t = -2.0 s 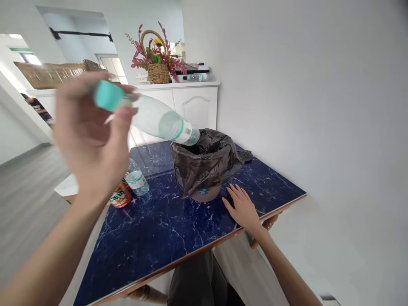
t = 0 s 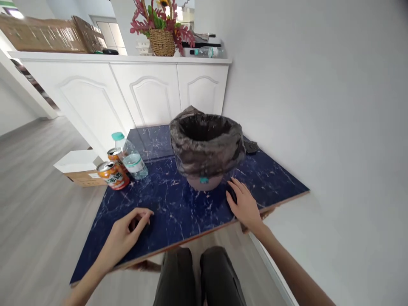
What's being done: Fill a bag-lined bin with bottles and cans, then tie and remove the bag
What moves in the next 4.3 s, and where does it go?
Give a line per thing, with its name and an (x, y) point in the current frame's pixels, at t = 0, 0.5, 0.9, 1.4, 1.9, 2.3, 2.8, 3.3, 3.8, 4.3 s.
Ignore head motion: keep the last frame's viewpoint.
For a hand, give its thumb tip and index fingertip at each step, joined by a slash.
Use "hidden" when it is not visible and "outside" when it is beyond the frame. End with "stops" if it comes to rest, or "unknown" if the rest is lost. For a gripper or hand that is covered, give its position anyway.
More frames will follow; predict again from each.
left hand: (150, 218)/(151, 219) (146, 240)/(150, 235) (147, 240)/(151, 235) (148, 239)/(151, 235) (148, 238)/(152, 236) (155, 219)/(157, 217) (152, 211)/(155, 216) (106, 136)/(110, 136) (128, 138)/(129, 137) (137, 143)/(127, 142)
right hand: (227, 196)/(227, 185) (244, 259)/(240, 253) (264, 220)/(262, 214) (268, 203)/(274, 203) unknown

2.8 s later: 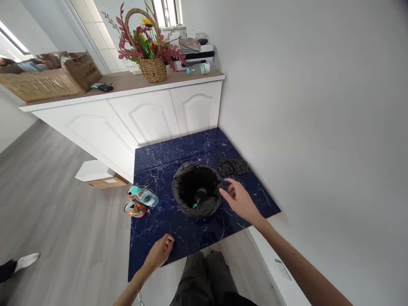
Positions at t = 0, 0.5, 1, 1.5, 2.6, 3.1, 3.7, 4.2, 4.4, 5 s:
left hand: (172, 241)/(174, 242) (136, 204)/(136, 196) (147, 192)/(146, 186) (154, 194)/(145, 191) unknown
right hand: (222, 190)/(224, 182) (213, 190)/(212, 194) (216, 189)/(216, 197) (223, 190)/(222, 195) (242, 236)/(250, 216) outside outside/(219, 304) outside outside unknown

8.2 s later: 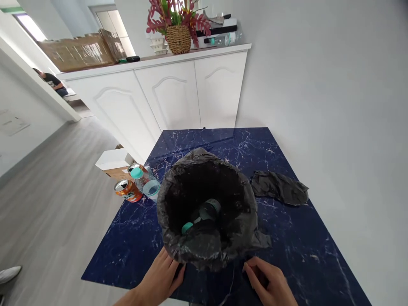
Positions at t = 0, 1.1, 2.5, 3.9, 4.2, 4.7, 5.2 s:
orange soda can: (128, 190) (128, 190) (128, 190) (128, 190) (128, 190) (128, 190) (139, 199)
black bin liner bag: (208, 210) (208, 210) (216, 222) (215, 243) stops
left hand: (181, 265)/(188, 262) (185, 269)/(187, 273) (135, 222)/(137, 213) (95, 227)/(104, 197) (120, 199)/(115, 185) (130, 198)/(121, 186) (132, 212)/(126, 209)
right hand: (245, 267)/(246, 278) (244, 267)/(247, 277) (291, 247)/(292, 257) (268, 247)/(267, 248) (269, 250)/(267, 249) (268, 251)/(267, 250) (268, 248)/(267, 250)

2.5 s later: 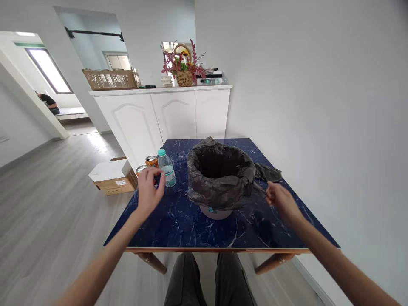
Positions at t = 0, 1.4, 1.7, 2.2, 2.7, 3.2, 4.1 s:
orange soda can: (142, 172) (142, 172) (142, 172) (142, 172) (156, 180) (222, 140) (227, 172)
left hand: (165, 175)/(165, 174) (165, 147)/(164, 140) (154, 163)/(146, 158) (156, 169)/(146, 163) (159, 176)/(152, 177) (226, 155)/(219, 118) (162, 158)/(150, 148)
right hand: (267, 180)/(270, 193) (257, 197)/(257, 204) stops

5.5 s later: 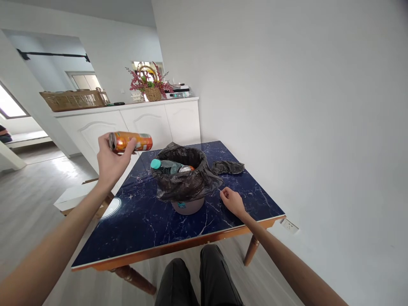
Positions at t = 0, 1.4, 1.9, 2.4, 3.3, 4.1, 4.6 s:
orange soda can: (131, 142) (182, 162) stops
left hand: (137, 143)/(118, 137) (148, 204)/(146, 200) (148, 207)/(147, 199) (148, 207)/(148, 199) (156, 205)/(155, 199) (159, 201)/(157, 199) (151, 167)/(150, 171)
right hand: (221, 192)/(224, 198) (216, 193)/(219, 200) (215, 192)/(217, 199) (214, 191)/(217, 198) (227, 174)/(227, 167) (226, 162)/(225, 161) (208, 163)/(210, 163)

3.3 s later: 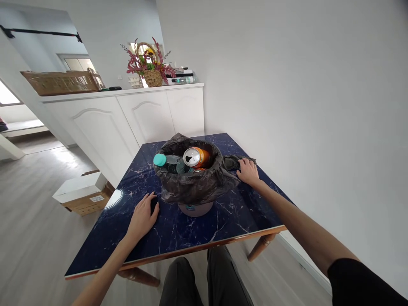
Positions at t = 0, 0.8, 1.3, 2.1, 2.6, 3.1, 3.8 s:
black bin liner bag: (193, 176) (193, 176) (192, 171) (186, 147) (184, 171) (187, 160) (187, 154)
left hand: (159, 204)/(157, 197) (162, 201)/(159, 197) (153, 162)/(151, 166) (97, 134)/(63, 137) (75, 185)/(77, 179) (145, 153)/(150, 149) (124, 116)/(125, 124)
right hand: (237, 170)/(237, 162) (238, 156)/(237, 155) (222, 158)/(223, 158) (267, 130)/(278, 121) (253, 181)/(250, 183) (226, 150)/(218, 150) (243, 96)/(231, 110)

